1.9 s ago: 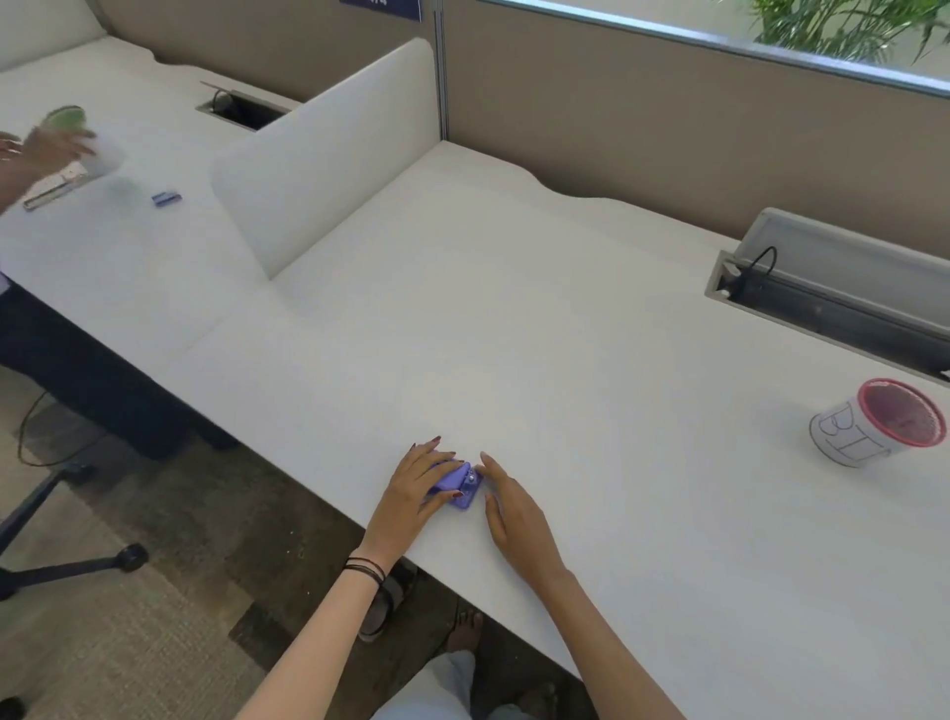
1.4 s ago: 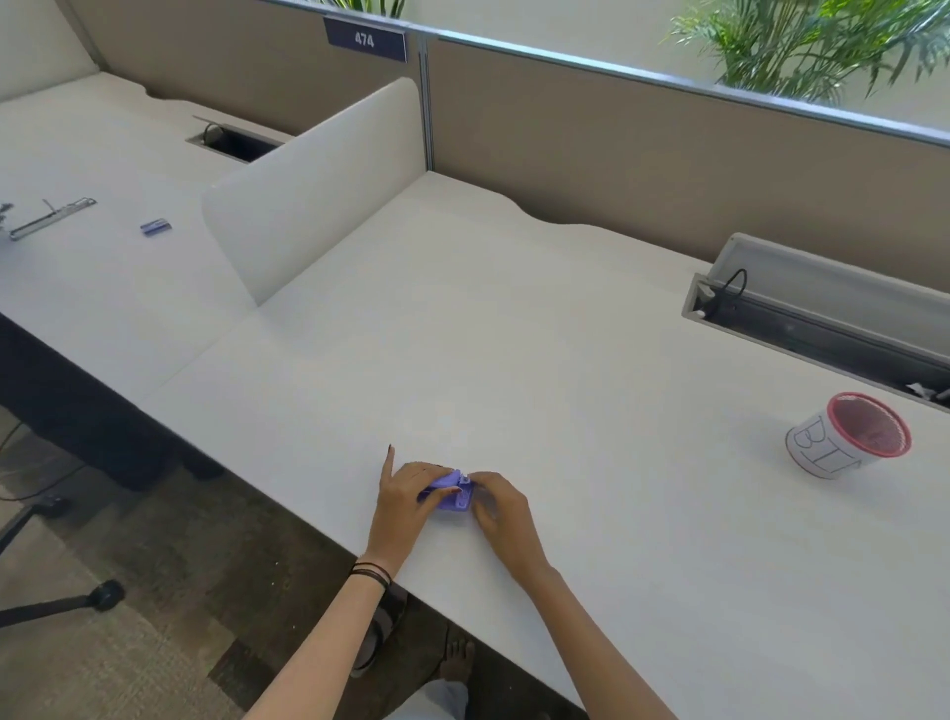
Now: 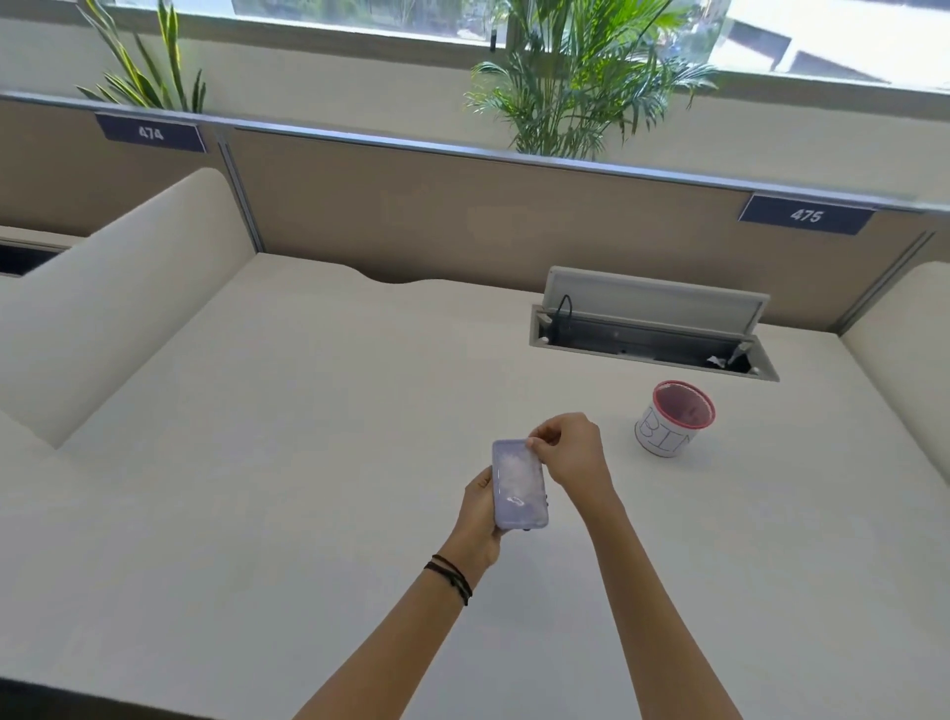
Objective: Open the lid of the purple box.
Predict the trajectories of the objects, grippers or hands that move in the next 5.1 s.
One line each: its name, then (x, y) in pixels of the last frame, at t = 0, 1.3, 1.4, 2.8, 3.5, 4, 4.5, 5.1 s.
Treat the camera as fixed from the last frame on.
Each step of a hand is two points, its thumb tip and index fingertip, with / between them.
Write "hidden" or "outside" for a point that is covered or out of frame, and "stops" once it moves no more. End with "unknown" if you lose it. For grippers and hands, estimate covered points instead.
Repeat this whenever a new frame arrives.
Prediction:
purple box (hole punch): (520, 485) (534, 463) (531, 458) (547, 462) (546, 466) (540, 463) stops
clear plastic lid: (520, 484) (534, 461) (532, 457) (549, 460) (548, 465) (542, 463) stops
left hand: (510, 469)/(528, 475) (525, 456)/(536, 456) (524, 452)/(535, 451) (539, 459)/(552, 455) (540, 462)/(553, 466) (531, 458)/(543, 458) (522, 450)/(534, 443) (523, 449)/(535, 445)
right hand: (537, 442)/(531, 445) (565, 474)/(564, 473) (567, 477)/(565, 476) (590, 489)/(586, 494) (588, 485)/(590, 495) (575, 484)/(571, 484) (575, 477)/(569, 471) (576, 477)/(570, 471)

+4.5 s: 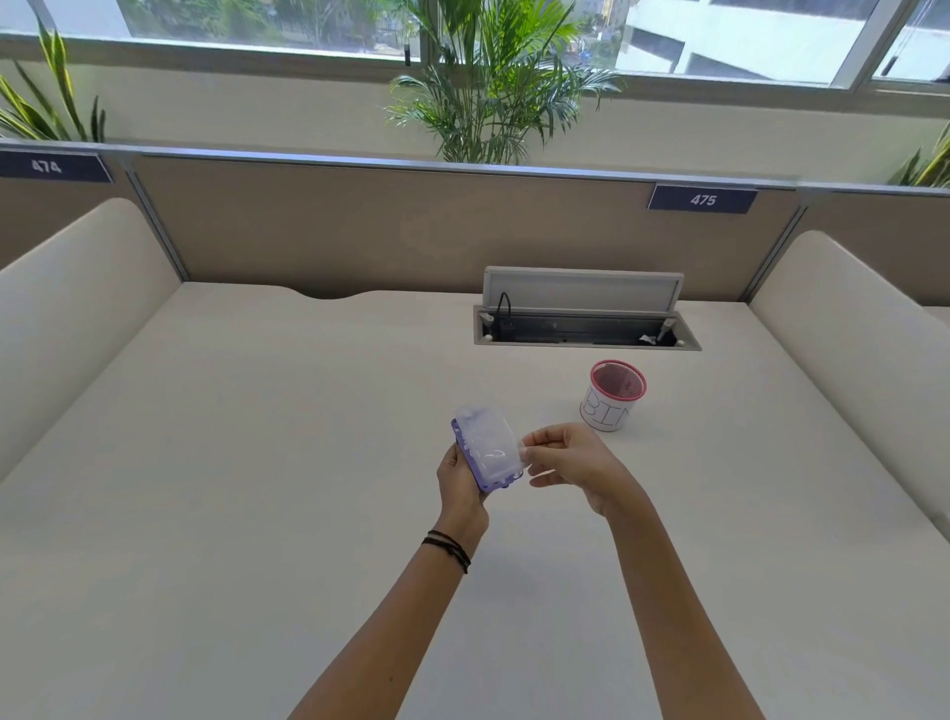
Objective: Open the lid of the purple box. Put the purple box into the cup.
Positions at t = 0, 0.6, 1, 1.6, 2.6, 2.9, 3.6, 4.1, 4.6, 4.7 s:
purple box (hole punch): (485, 453) (485, 451) (486, 451) (488, 451) (480, 459) (448, 463) (321, 502) (331, 502) (411, 473) (431, 459)
clear plastic lid: (490, 445) (490, 444) (489, 445) (492, 445) (488, 447) (478, 446) (435, 585) (419, 622) (430, 629) (430, 629)
left hand: (473, 442)/(484, 434) (473, 441)/(484, 435) (474, 443)/(488, 439) (475, 441)/(487, 436) (462, 446)/(476, 436) (438, 456)/(452, 443) (306, 506)/(315, 490) (316, 504)/(326, 489) (394, 471)/(410, 458) (414, 457)/(433, 445)
right hand: (522, 457)/(516, 453) (523, 458)/(517, 453) (523, 459)/(516, 453) (524, 459)/(518, 455) (519, 458)/(513, 454) (510, 466)/(505, 459) (463, 596)/(462, 597) (450, 649)/(449, 644) (466, 554)/(477, 514) (468, 527)/(490, 478)

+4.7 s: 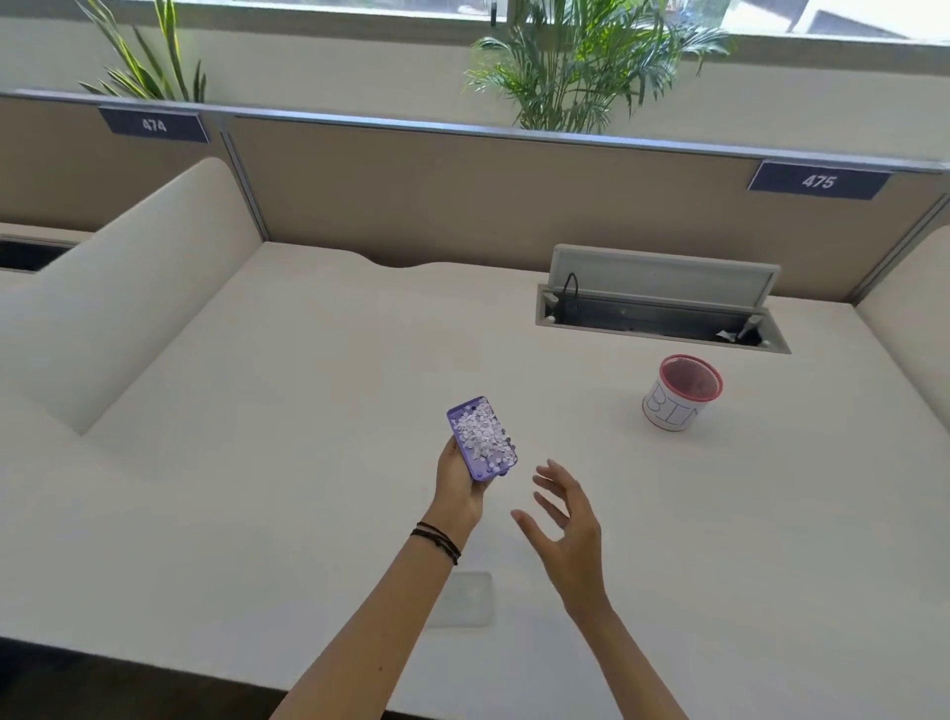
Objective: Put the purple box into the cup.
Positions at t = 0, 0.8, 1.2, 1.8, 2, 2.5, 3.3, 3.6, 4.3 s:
purple box (hole punch): (482, 438) (591, 403) (620, 394) (704, 382) (718, 381) (725, 376) (686, 368) (720, 362) (714, 364)
left hand: (466, 434)/(486, 424) (570, 396)/(597, 392) (604, 393)/(617, 385) (569, 422)/(576, 405) (548, 430)/(550, 407) (547, 441)/(539, 410) (547, 443)/(540, 410) (547, 444)/(540, 410) (545, 452)/(544, 417)
right hand: (515, 511)/(543, 465) (585, 426)/(623, 397) (615, 412)/(655, 391) (696, 396)/(734, 387) (710, 390)/(747, 381) (709, 379)/(752, 363) (681, 390)/(683, 345) (709, 375)/(737, 345) (707, 375)/(738, 349)

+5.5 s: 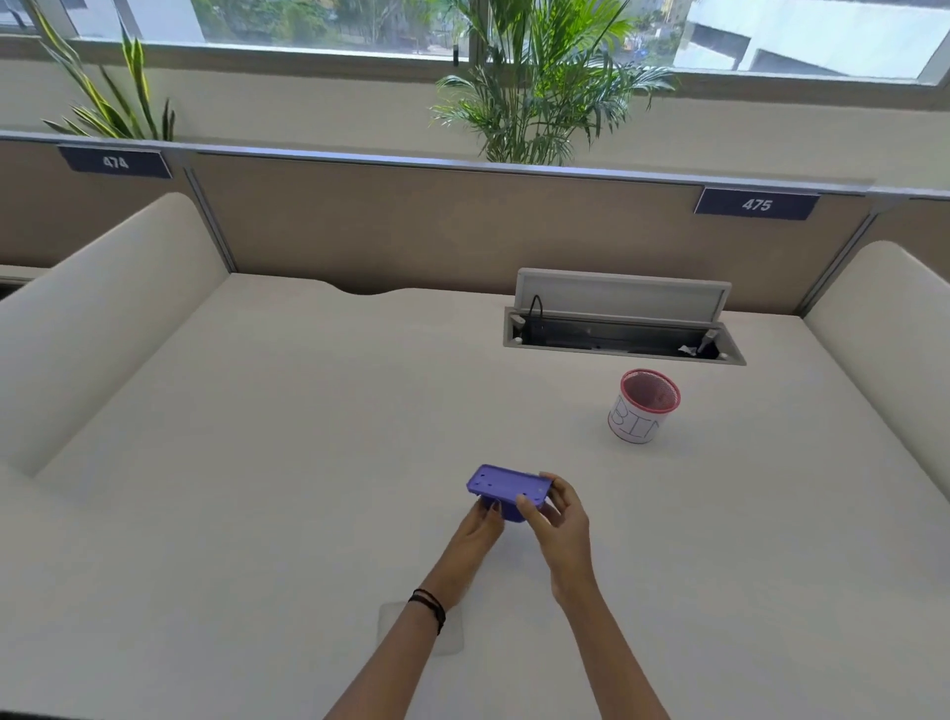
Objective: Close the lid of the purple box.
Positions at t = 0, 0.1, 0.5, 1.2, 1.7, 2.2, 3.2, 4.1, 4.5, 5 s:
purple box (hole punch): (509, 488) (495, 493) (438, 511) (358, 538) (425, 548) (423, 552) (420, 547) (433, 570) (448, 550) (457, 548)
clear plastic lid: (422, 626) (422, 626) (422, 626) (446, 584) (468, 510) (429, 532) (428, 535) (438, 564) (453, 545) (461, 542)
left hand: (504, 502)/(514, 487) (485, 500)/(495, 488) (421, 506)/(441, 496) (330, 530)/(354, 513) (399, 533)/(422, 523) (407, 531)/(433, 540) (416, 537)/(437, 536) (429, 546)/(443, 553) (430, 547)/(448, 540) (430, 547)/(451, 546)
right hand: (518, 499)/(537, 475) (504, 507)/(522, 482) (459, 554)/(469, 518) (438, 618)/(468, 576) (476, 531)/(468, 519) (444, 563)/(429, 541) (426, 602)/(422, 551) (463, 526)/(446, 535) (478, 518)/(469, 524) (488, 509)/(477, 505)

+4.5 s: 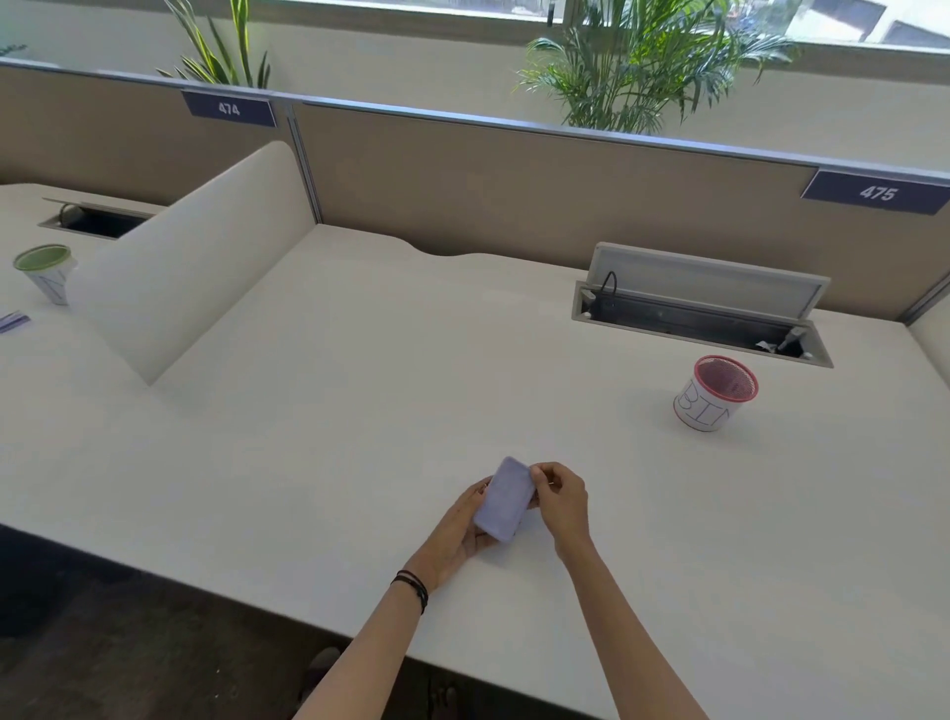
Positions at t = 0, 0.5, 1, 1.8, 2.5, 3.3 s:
purple box (hole punch): (505, 500) (514, 500) (506, 497) (399, 490) (380, 512) (365, 526)
left hand: (488, 494)/(505, 491) (488, 494)/(508, 497) (479, 484)/(499, 488) (390, 472)/(402, 453) (370, 499)/(354, 473) (341, 531)/(338, 505)
right hand: (536, 475)/(527, 479) (547, 468)/(537, 463) (529, 476)/(526, 464) (412, 522)/(388, 506) (390, 530)/(388, 510) (402, 523)/(373, 513)

